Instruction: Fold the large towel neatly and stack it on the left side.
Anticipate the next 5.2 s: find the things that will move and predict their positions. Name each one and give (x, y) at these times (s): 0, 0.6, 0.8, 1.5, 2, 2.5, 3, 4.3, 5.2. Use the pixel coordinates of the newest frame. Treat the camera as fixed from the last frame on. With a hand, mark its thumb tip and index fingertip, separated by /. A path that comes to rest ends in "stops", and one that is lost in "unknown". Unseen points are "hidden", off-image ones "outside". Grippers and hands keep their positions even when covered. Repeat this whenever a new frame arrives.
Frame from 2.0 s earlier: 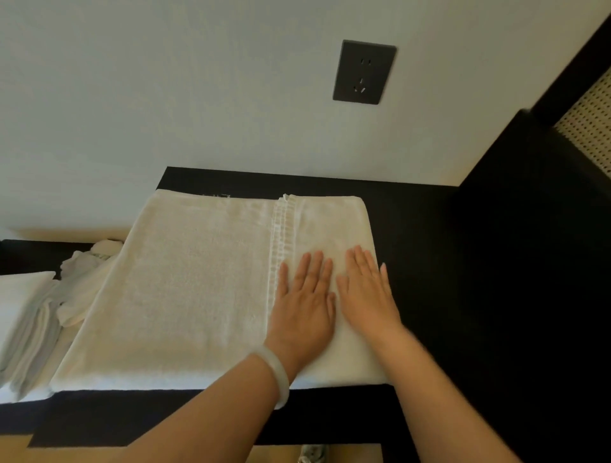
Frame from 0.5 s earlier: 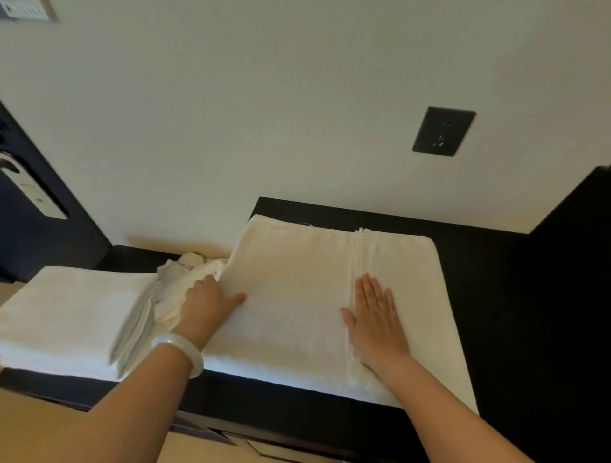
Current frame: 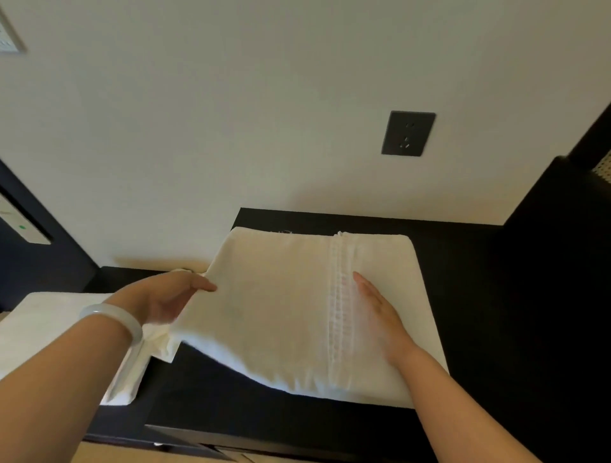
large white towel: (310, 315) (377, 319) (375, 318) (351, 333) (350, 333) (354, 326) (353, 326) (342, 318) (350, 322)
left hand: (220, 286)/(226, 291) (381, 290)/(378, 282) (377, 317)/(381, 289) (363, 313)/(359, 299) (286, 283)/(272, 274) (285, 254)/(284, 263) (275, 263)/(273, 256) (426, 317)/(431, 292) (336, 291)/(331, 264)
right hand: (357, 282)/(354, 273) (412, 299)/(415, 305) (404, 307)/(421, 302) (363, 288)/(348, 280) (416, 296)/(424, 283) (436, 280)/(436, 286) (431, 276)/(439, 290) (453, 357)/(457, 376) (401, 309)/(411, 281)

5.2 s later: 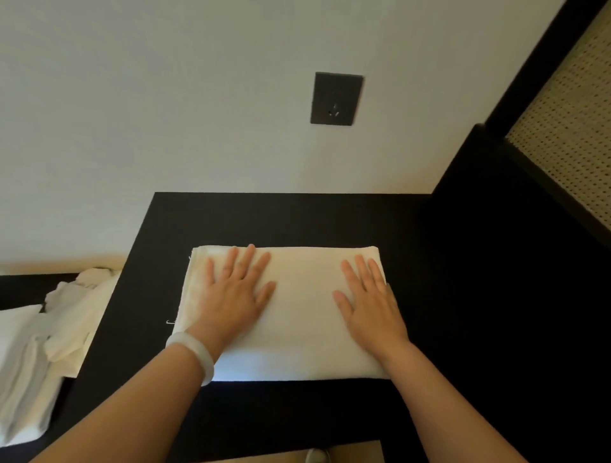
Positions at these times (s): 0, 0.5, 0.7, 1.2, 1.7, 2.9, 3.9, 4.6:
left hand: (269, 282)/(264, 251) (236, 272)/(229, 246) (202, 291)/(185, 275) (176, 347)/(165, 338) (185, 337)/(172, 338) (256, 342)/(239, 295) (247, 305)/(249, 271) (219, 266)/(208, 244)
right hand: (339, 291)/(349, 260) (336, 264)/(355, 246) (256, 262)/(258, 236) (188, 282)/(194, 248) (192, 281)/(193, 251) (233, 259)/(233, 241) (327, 299)/(340, 268) (368, 258)/(378, 243)

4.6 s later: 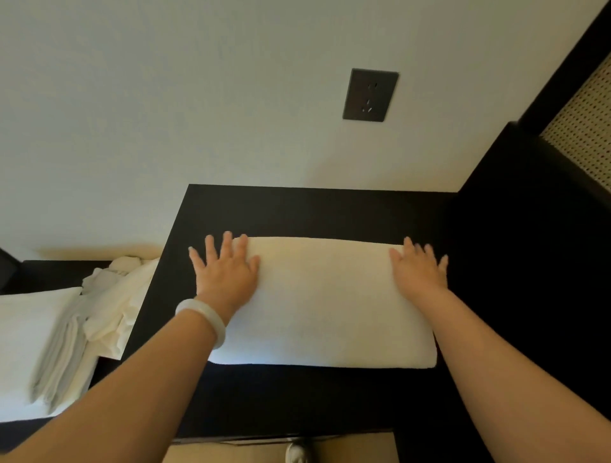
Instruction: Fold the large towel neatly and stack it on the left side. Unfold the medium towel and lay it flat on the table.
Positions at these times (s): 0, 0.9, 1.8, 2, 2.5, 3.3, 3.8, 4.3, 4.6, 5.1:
large white towel: (323, 301) (333, 294) outside outside outside outside outside (71, 267) stops
medium white towel: (122, 304) (122, 304) (122, 304) (122, 304) (122, 304) (122, 304) (122, 304) (134, 281) (154, 284) (114, 230)
left hand: (253, 254)/(241, 234) (234, 274)/(214, 281) (17, 299)/(31, 299) outside outside outside outside (93, 296)/(99, 276) (142, 311)/(141, 282) (95, 218)/(94, 224)
right hand: (396, 252)/(405, 239) (397, 278)/(403, 285) (208, 222)/(217, 219) (95, 245)/(117, 239) outside/(18, 307) (25, 321)/(53, 316) (6, 346)/(20, 310) (151, 290)/(163, 261) (170, 284)/(177, 281) (135, 186)/(131, 187)

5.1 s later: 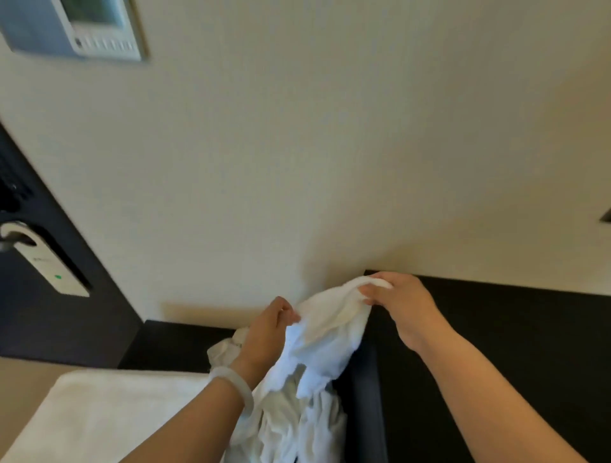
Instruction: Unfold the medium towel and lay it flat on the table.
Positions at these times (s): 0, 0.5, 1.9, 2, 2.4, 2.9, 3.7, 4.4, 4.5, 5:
medium white towel: (320, 334) (499, 284) (537, 372) (541, 379) (529, 366) (527, 361) (569, 386) (585, 404) (587, 405) outside
left hand: (287, 312)/(290, 321) (474, 312)/(461, 272) (502, 316)/(496, 311) (549, 329)/(542, 320) (578, 364)/(577, 329) (572, 369)/(567, 361) (581, 318)/(559, 329) (509, 341)/(498, 322) (511, 334)/(493, 319) (513, 257)/(523, 253)
right hand: (363, 291)/(358, 290) outside outside outside outside outside outside outside outside outside

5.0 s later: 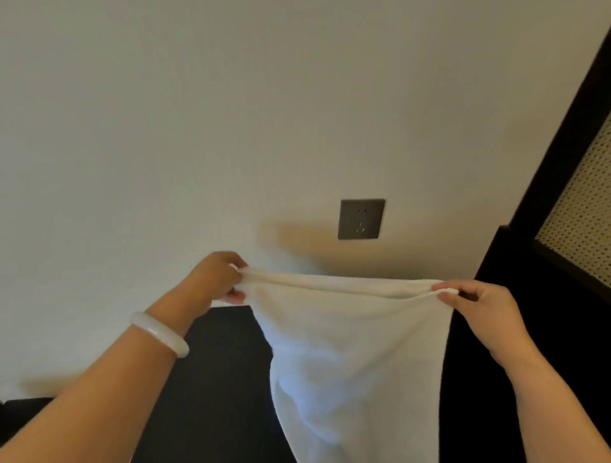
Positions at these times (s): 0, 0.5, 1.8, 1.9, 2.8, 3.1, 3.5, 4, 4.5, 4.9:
medium white towel: (355, 361) (342, 245) (328, 259) (325, 257) (311, 368) (308, 410) (306, 452) outside (310, 454) (306, 408)
left hand: (232, 280)/(246, 276) (175, 149)/(197, 152) (155, 132)/(167, 135) (148, 127)/(157, 125) (192, 417)/(192, 413) outside outside outside (261, 428)/(257, 391) (242, 402)/(245, 391)
right hand: (439, 289)/(432, 286) (478, 180)/(470, 172) (465, 178)/(468, 165) (481, 166)/(487, 149) (414, 394)/(419, 385) outside/(433, 462) outside outside/(352, 439) (292, 411)/(302, 362) (327, 371)/(341, 342)

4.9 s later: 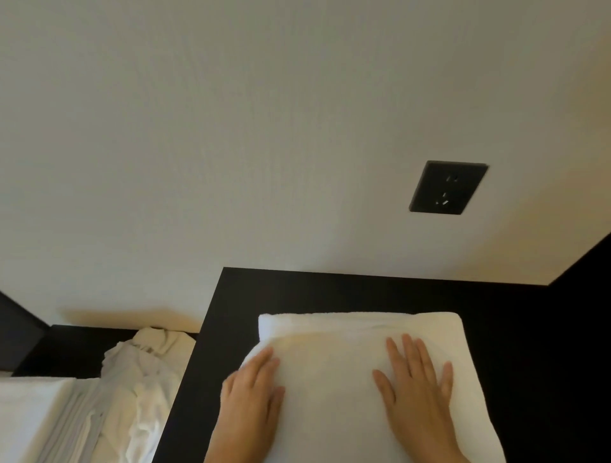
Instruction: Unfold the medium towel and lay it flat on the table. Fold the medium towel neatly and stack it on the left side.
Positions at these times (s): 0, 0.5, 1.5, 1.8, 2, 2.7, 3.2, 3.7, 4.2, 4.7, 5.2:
medium white towel: (353, 401) (349, 391) (347, 365) (346, 369) (347, 375) (354, 384) (353, 382) (361, 376) (363, 379) (361, 376) (360, 374)
left hand: (281, 383)/(282, 367) (273, 323)/(267, 317) (278, 257)/(267, 283) (291, 284)/(267, 288) (282, 298)/(282, 282) (364, 331)/(362, 299) (363, 333)/(360, 305) (355, 301)/(349, 304) (355, 301)/(345, 303) (357, 312)/(350, 310) (348, 296)/(341, 293)
right hand: (384, 368)/(395, 329) (345, 344)/(360, 323) (353, 337)/(359, 320) (353, 337)/(359, 319) (352, 339)/(357, 323) (444, 343)/(439, 336) (424, 331)/(433, 325) (442, 317)/(445, 309) (436, 327)/(442, 317) (440, 316)/(441, 312) (440, 311)/(440, 302)

